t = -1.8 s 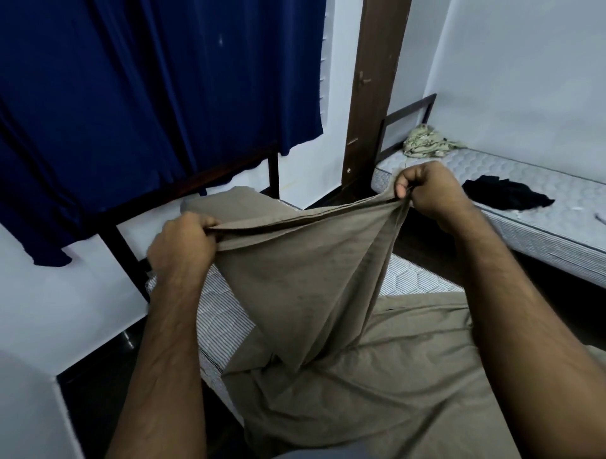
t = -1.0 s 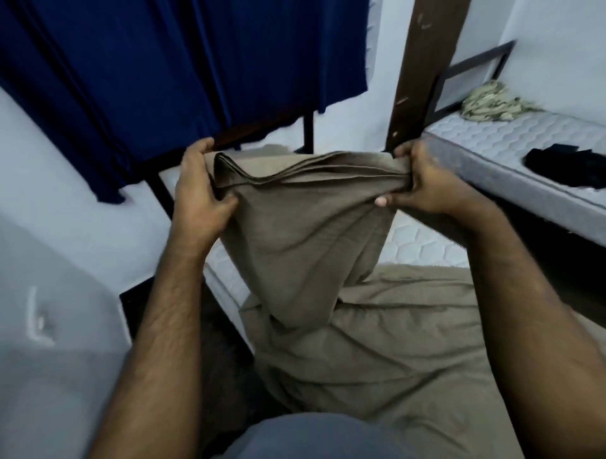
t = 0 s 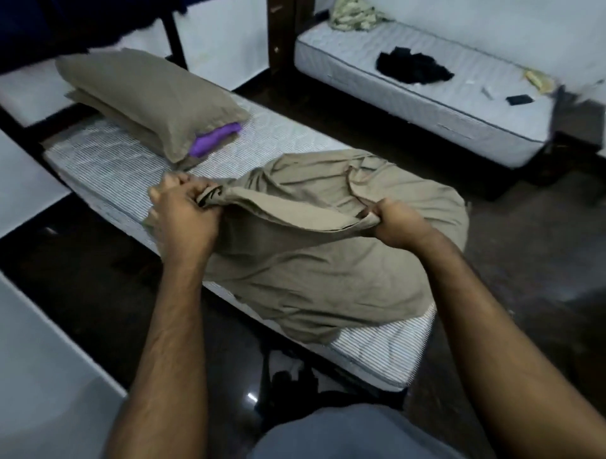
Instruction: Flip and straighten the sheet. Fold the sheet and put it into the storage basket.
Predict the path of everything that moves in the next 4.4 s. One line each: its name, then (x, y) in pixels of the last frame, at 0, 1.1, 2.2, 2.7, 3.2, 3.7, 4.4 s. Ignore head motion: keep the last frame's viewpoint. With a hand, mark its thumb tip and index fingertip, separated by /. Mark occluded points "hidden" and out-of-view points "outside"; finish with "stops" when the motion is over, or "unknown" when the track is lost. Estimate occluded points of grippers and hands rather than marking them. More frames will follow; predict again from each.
olive-beige bed sheet: (327, 246) (514, 273) outside outside outside outside outside
left hand: (226, 193)/(224, 193) (458, 358)/(441, 358) outside outside outside outside unknown
right hand: (363, 233)/(359, 225) (528, 292)/(547, 285) outside outside outside unknown

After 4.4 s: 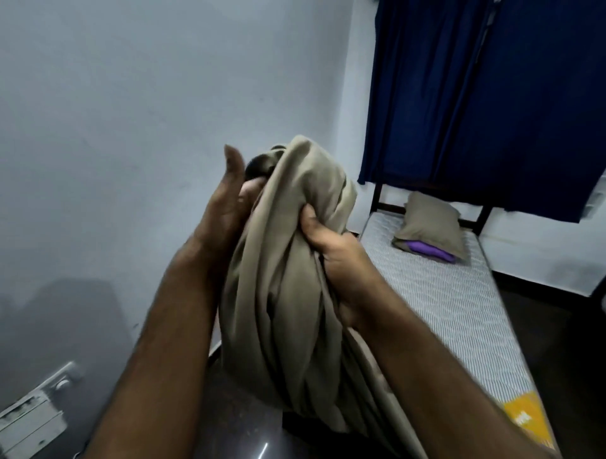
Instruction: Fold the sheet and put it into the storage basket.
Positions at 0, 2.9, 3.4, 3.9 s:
olive-beige bed sheet: (289, 293) (226, 237) (257, 275) (279, 302)
left hand: (239, 148)/(309, 180) (206, 48)/(230, 105) unknown
right hand: (304, 210)/(283, 221) (271, 47)/(218, 82) unknown

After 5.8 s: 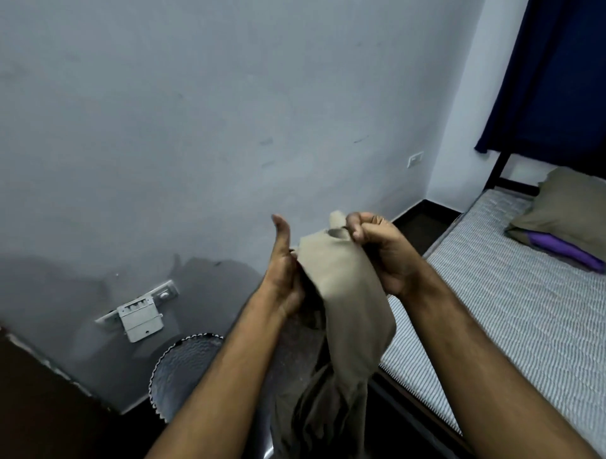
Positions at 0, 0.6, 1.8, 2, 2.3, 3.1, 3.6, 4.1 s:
olive-beige bed sheet: (341, 336) (329, 314) (326, 306) (326, 305) (331, 298) (323, 304) (340, 307) (333, 304)
left hand: (288, 214)/(343, 241) (321, 241)/(342, 226) (336, 240)/(324, 225) (340, 245)/(329, 223) (342, 239)/(330, 221) (282, 220)/(278, 212) (299, 275)/(271, 244) (280, 259)/(266, 262)
right hand: (346, 244)/(355, 241) (362, 240)/(342, 250) (361, 206)/(364, 190) (344, 205)/(349, 190) (355, 200)/(365, 195) (369, 241)/(362, 227) (416, 188)/(422, 189) (401, 191)/(408, 189)

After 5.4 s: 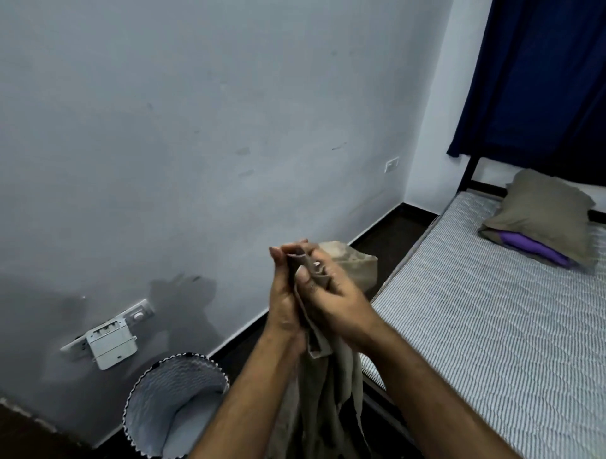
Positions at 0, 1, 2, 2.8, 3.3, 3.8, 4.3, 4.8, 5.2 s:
olive-beige bed sheet: (322, 369) (314, 337) (304, 346) (308, 346) (306, 337) (319, 347) (311, 338) (299, 339) (291, 342)
left hand: (290, 250)/(322, 254) (283, 238)/(296, 242) (260, 209)/(273, 225) (296, 289)/(290, 270) (267, 287)/(263, 295) (306, 313)/(309, 321) (278, 320)/(277, 314) (244, 329)/(241, 293) (233, 306)/(225, 297)
right hand: (295, 268)/(285, 251) (358, 213)/(362, 216) (323, 259)/(320, 238) (357, 241)/(359, 222) (368, 199)/(373, 190) (351, 189)/(358, 180) (353, 175)/(358, 171) (344, 187)/(353, 174) (343, 192)/(354, 174)

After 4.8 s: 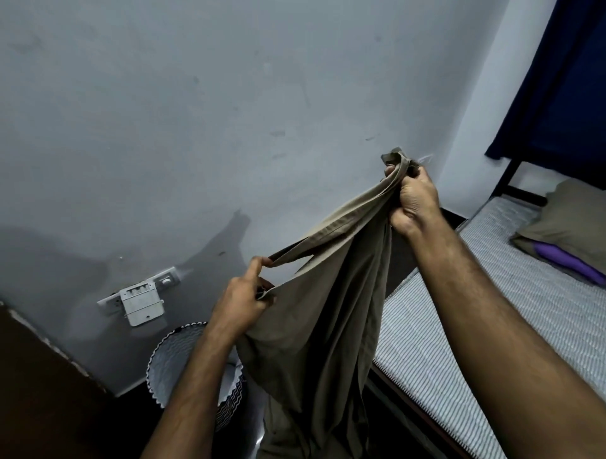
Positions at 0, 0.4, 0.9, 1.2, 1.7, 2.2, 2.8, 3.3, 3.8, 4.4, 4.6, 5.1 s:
olive-beige bed sheet: (327, 317) (319, 318) (318, 341) (328, 346) (356, 332) (376, 332) (365, 331) (371, 310) (370, 298) (351, 280) (342, 270) (365, 292)
left hand: (273, 301)/(274, 266) (266, 278)/(260, 269) (300, 243)/(287, 239) (328, 224)/(324, 223) (328, 196)/(345, 212) (355, 235)/(343, 226) (366, 210)/(388, 197) (373, 151)/(392, 166) (368, 148)/(381, 168) (361, 146)/(367, 148) (331, 131)/(339, 124) (391, 158)/(402, 171)
right hand: (387, 173)/(397, 160) (385, 178)/(399, 160) (380, 228)/(361, 208) (328, 240)/(329, 222) (383, 227)/(372, 225) (397, 196)/(386, 193) (384, 205)/(394, 201) (376, 227)/(377, 230) (400, 208)/(397, 207) (389, 231)/(391, 231) (420, 256)/(404, 244) (391, 190)/(412, 153)

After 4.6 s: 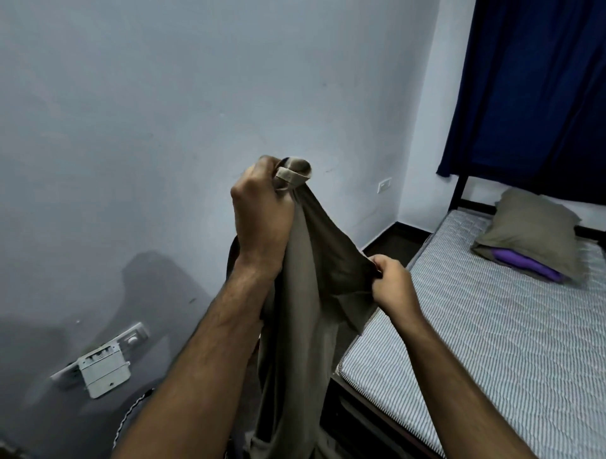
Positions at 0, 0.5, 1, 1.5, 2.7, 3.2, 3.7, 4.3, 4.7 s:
olive-beige bed sheet: (303, 308) (324, 328) (321, 332) (316, 348) (319, 344) (324, 345) (323, 345) (325, 345) (349, 358)
left hand: (273, 179)/(279, 172) (331, 197)/(343, 207) (277, 198)/(290, 200) (331, 223)/(345, 224) (338, 180)/(337, 190) (342, 188)/(345, 193) (272, 162)/(291, 165) (304, 162)/(305, 172) (383, 254)/(369, 240)
right hand: (378, 281)/(363, 272) (334, 227)/(349, 191) (387, 211)/(390, 207) (366, 220)/(351, 202) (351, 178)/(355, 173) (356, 189)/(358, 201) (371, 282)/(340, 270) (366, 266)/(362, 272) (355, 218)/(355, 245)

